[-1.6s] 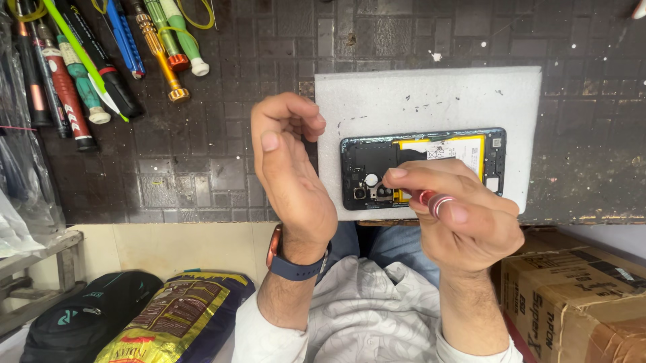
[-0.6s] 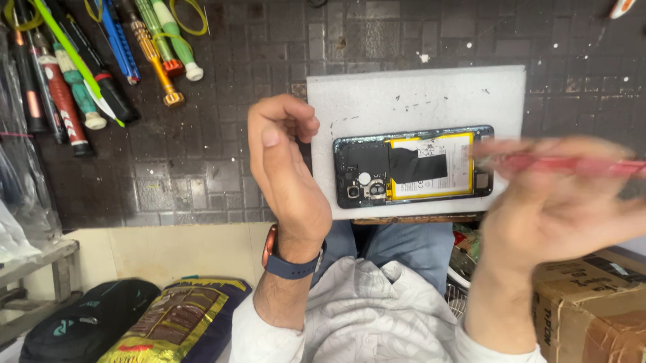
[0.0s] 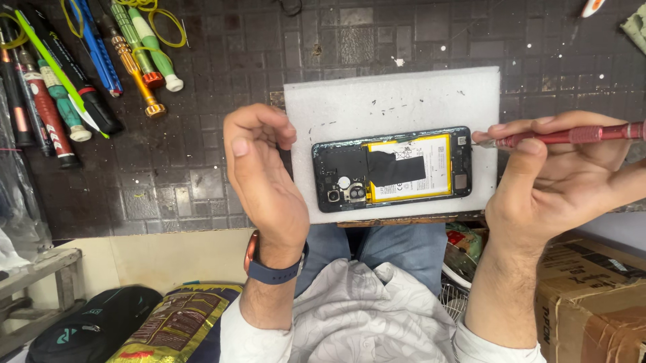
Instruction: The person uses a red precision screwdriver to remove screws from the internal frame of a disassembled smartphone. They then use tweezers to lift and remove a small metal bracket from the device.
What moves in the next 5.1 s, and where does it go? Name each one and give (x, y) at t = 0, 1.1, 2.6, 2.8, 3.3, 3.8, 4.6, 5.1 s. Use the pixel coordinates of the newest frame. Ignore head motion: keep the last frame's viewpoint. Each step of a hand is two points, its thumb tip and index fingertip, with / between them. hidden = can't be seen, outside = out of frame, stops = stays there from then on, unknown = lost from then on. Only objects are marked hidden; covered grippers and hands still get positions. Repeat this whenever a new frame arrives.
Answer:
red precision screwdriver: (570, 136) (526, 128) (455, 161) (440, 162) (428, 161) (432, 149) (414, 177) (415, 173)
left hand: (238, 140)/(279, 125) (387, 27)/(384, 35) (360, 93)/(355, 89) (354, 91)/(348, 89) (348, 89)/(344, 87) (343, 82)/(338, 83) (332, 109)/(333, 107) (332, 111)/(333, 112)
right hand: (531, 137)/(637, 134) (492, 138)/(573, 127) (442, 158)/(504, 167) (434, 158)/(491, 164) (424, 157)/(475, 161) (419, 152)/(480, 142) (402, 172)/(403, 164) (402, 174)/(404, 164)

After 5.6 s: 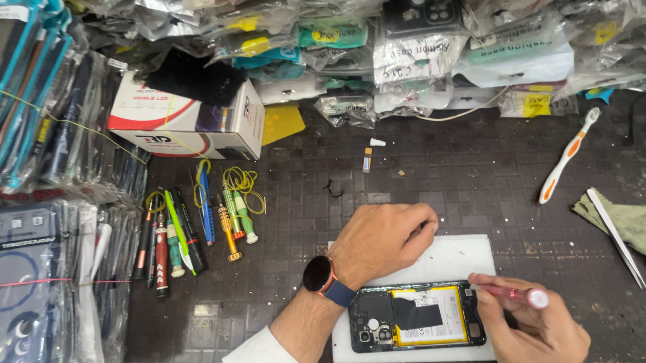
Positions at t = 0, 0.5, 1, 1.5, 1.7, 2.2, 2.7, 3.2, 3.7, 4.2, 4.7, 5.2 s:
red precision screwdriver: (509, 293) (537, 293) (521, 287) (510, 295) (510, 300) (508, 306) (511, 303) (508, 301) (511, 303) (512, 303) (515, 295) (509, 286)
left hand: (432, 227)/(428, 227) (427, 235)/(423, 232) (416, 224)/(412, 221) (414, 226)/(410, 224) (415, 226)/(412, 224) (418, 228)/(413, 226) (419, 225)/(414, 222) (419, 223)/(414, 222) (419, 223)/(415, 221) (421, 220)/(417, 218) (419, 220)/(414, 217) (416, 220)/(411, 218)
right hand: (488, 285)/(507, 284) (507, 289)/(521, 290) (495, 288)/(584, 263) (488, 292)/(542, 287) (496, 299)/(541, 296) (495, 308)/(537, 305) (500, 304)/(543, 298) (496, 302)/(538, 296) (485, 306)/(535, 305) (479, 295)/(540, 298) (499, 293)/(552, 288) (493, 285)/(552, 294)

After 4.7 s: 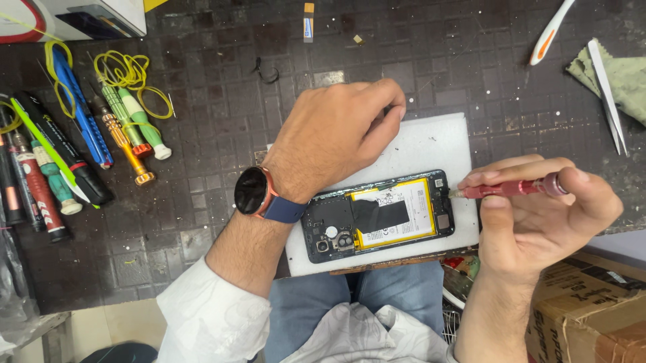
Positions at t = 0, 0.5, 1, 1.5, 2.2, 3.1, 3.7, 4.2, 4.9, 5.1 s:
red precision screwdriver: (511, 189) (504, 180) (502, 175) (492, 177) (498, 176) (509, 185) (486, 184) (492, 182) (484, 186) (485, 187)
left hand: (398, 110)/(392, 107) (394, 110)/(388, 109) (393, 110)/(387, 107) (393, 104)/(386, 103) (397, 103)/(389, 100) (395, 100)/(388, 97) (392, 101)/(385, 99) stops
right hand: (490, 188)/(561, 176) (483, 181)/(558, 183) (477, 172)/(554, 172) (472, 172)/(543, 176) (470, 169)/(540, 174) (483, 178)/(573, 173) (464, 178)/(541, 175) (470, 175)/(545, 172) (472, 178)/(533, 173) (468, 178)/(533, 178)

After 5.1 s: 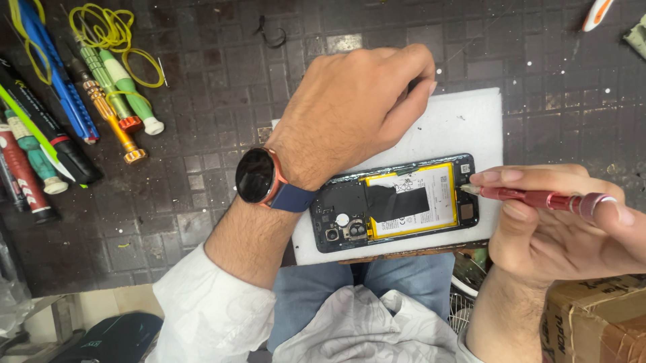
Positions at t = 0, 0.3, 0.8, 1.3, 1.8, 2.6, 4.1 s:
red precision screwdriver: (540, 200) (536, 205) (549, 201) (558, 208) (547, 203) (551, 214) (531, 222)
right hand: (517, 186)/(611, 194) (519, 198)/(608, 190) (524, 195)/(609, 194) (524, 211)/(633, 191) (524, 207)/(620, 195) (526, 211)/(596, 197) (516, 226)/(581, 224)

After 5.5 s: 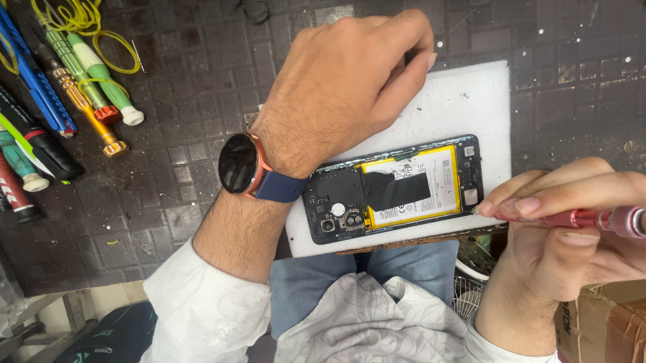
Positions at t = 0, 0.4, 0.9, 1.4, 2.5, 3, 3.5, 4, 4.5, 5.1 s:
red precision screwdriver: (567, 218) (562, 222) (540, 255) (539, 272) (563, 261) (561, 263) (572, 261) (608, 260) (640, 255) (640, 267)
left hand: (428, 57)/(415, 52) (430, 57)/(417, 53) (433, 55)/(420, 51) (436, 66)/(427, 63) (435, 72)/(423, 69) (431, 66)/(420, 64) (427, 65)/(414, 66) (455, 62)/(433, 62) (462, 59)/(444, 57) (463, 59)/(442, 56)
right hand: (589, 226)/(537, 200) (584, 229)/(540, 203) (535, 262)/(541, 231) (504, 262)/(535, 250) (522, 251)/(558, 237) (528, 236)/(577, 248) (557, 249)/(572, 259) (579, 253)/(582, 262) (612, 262)/outside (603, 262)/(617, 238)

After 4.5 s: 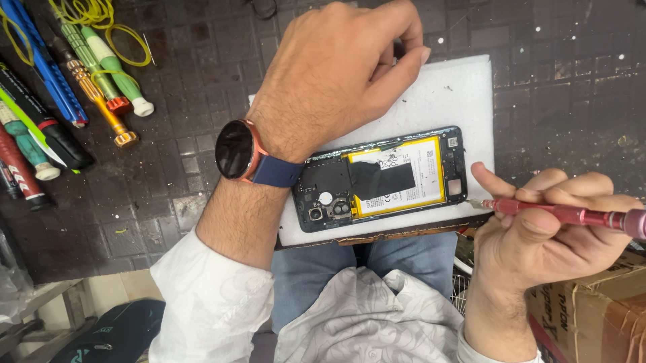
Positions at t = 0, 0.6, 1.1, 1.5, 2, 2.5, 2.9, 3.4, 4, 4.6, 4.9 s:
red precision screwdriver: (561, 214) (560, 223) (529, 222) (521, 237) (504, 253) (548, 198) (529, 152) (546, 156) outside outside outside
left hand: (417, 53)/(404, 51) (417, 53)/(402, 51) (409, 51)/(394, 48) (409, 57)/(395, 55) (400, 58)/(391, 58) (402, 57)/(388, 60) (397, 52)/(381, 49) (397, 52)/(383, 52) (400, 49)/(392, 44) (413, 47)/(400, 45) (408, 56)/(404, 52)
right hand: (536, 217)/(571, 193) (529, 217)/(548, 203) (484, 205)/(491, 193) (472, 204)/(479, 204) (458, 215)/(492, 216) (514, 186)/(572, 182) (520, 156)/(558, 141) (563, 171)/(558, 146) outside outside outside

